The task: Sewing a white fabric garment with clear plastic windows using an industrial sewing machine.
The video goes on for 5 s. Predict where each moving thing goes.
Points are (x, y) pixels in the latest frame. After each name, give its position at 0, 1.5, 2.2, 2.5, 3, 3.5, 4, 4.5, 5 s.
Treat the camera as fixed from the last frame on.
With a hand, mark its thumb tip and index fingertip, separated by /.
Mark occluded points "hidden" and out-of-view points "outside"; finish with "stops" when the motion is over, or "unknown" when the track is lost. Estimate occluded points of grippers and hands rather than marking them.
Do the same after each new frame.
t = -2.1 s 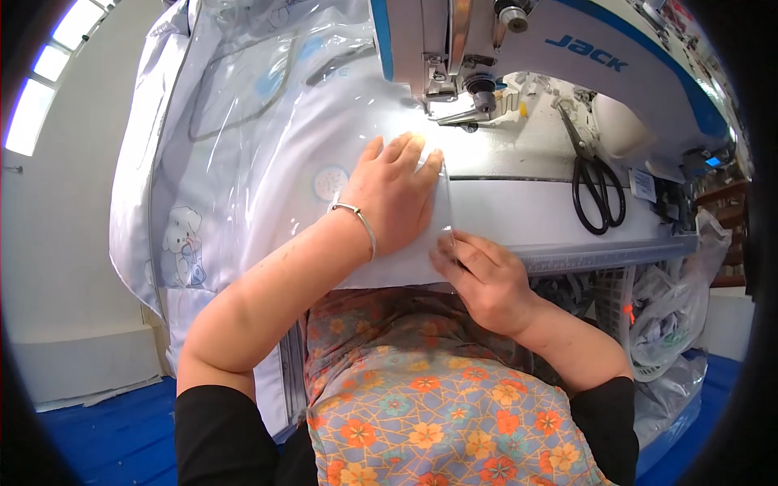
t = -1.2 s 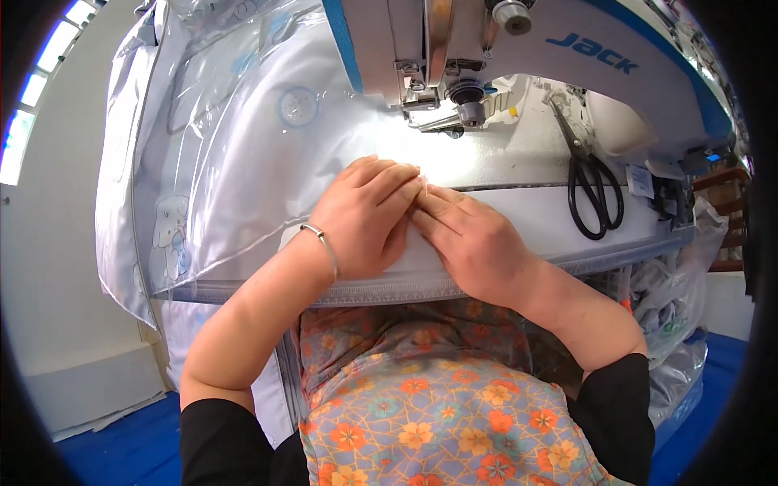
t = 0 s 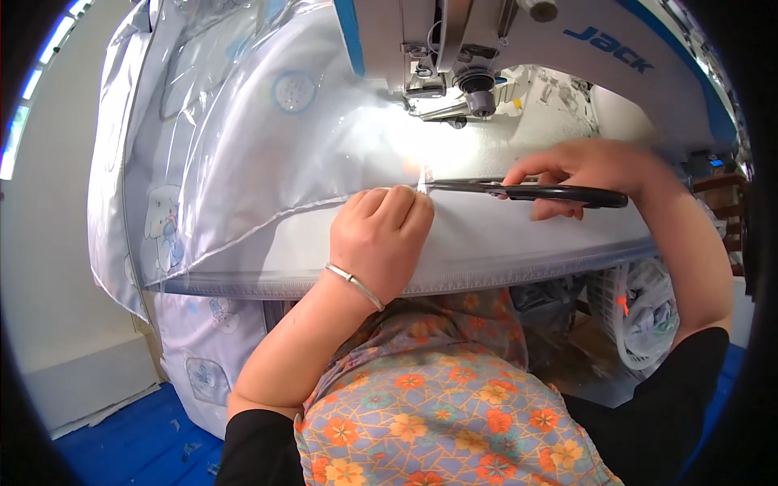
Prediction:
white fabric garment with clear plastic windows: (231, 122) (201, 142) (198, 133) (220, 162) (245, 208) (241, 207) (240, 172) (217, 239) (224, 268)
black-handled scissors: (535, 192) (577, 186) stops
left hand: (413, 220)/(421, 203) (385, 178)/(406, 158) (207, 197)/(216, 169) (261, 304)/(274, 291) (404, 159)/(390, 148) (363, 97)/(362, 101) (375, 72)/(372, 59) (353, 129)/(376, 115) (340, 200)/(343, 175)
right hand: (536, 225)/(510, 192) (443, 181)/(418, 162) (434, 171)/(415, 153) (419, 210)/(403, 183) (426, 300)/(406, 291) (438, 287)/(418, 277) (436, 200)/(410, 185) (385, 279)/(361, 259) (380, 379)/(356, 370)

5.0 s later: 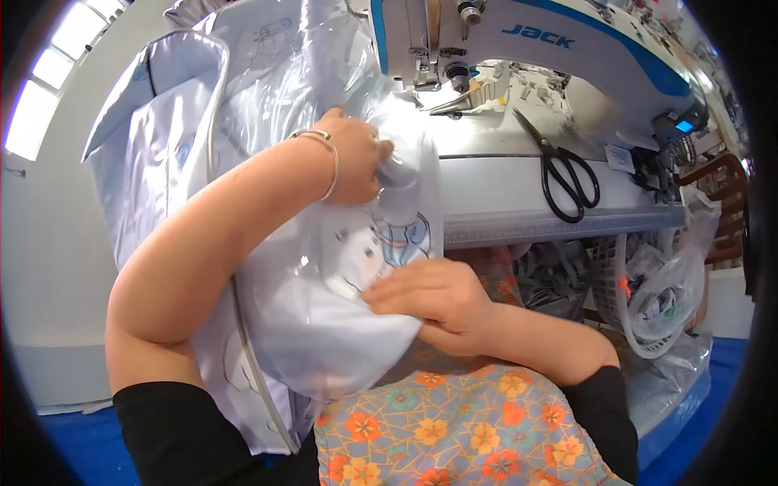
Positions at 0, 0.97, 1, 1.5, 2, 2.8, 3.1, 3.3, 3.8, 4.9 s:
white fabric garment with clear plastic windows: (267, 213) (265, 183) (265, 183) (258, 167) (265, 156) (239, 151) (241, 154) (246, 157) (259, 167) (219, 195)
left hand: (367, 174)/(368, 159) (401, 174)/(411, 134) (404, 171)/(413, 132) (418, 161)/(422, 127) (409, 187)/(410, 174) (265, 205)/(294, 175) (271, 204)/(304, 173) (284, 212)/(309, 178) (395, 204)/(400, 204) (96, 34)/(98, 32)
right hand: (397, 315)/(375, 304) (422, 291)/(402, 279) (422, 290)/(402, 278) (413, 269)/(395, 255) (440, 222)/(422, 213) (435, 168)/(418, 155) (434, 157)/(414, 139) (431, 153)/(415, 131) (440, 159)/(425, 140) (337, 303)/(327, 292)

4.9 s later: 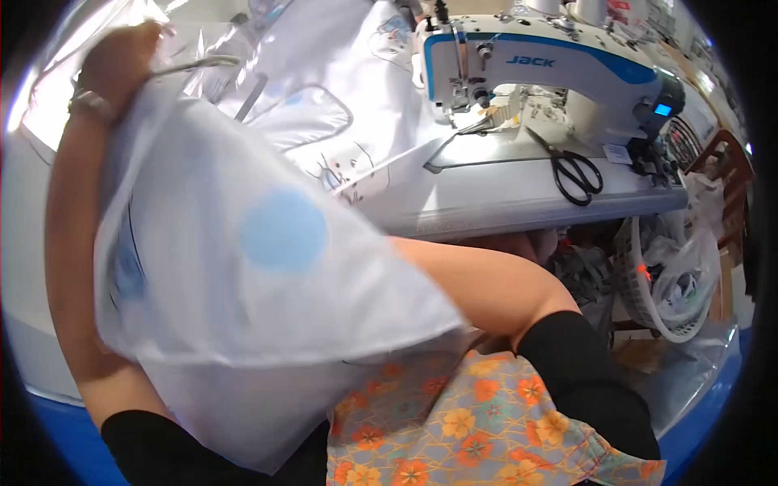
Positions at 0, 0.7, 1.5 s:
white fabric garment with clear plastic windows: (280, 207) (335, 219) (336, 216)
left hand: (153, 39)/(151, 39) (444, 199)/(440, 177) (448, 164)/(445, 149)
right hand: (384, 319)/(374, 309) (481, 339)/(466, 330) (479, 273)/(467, 272)

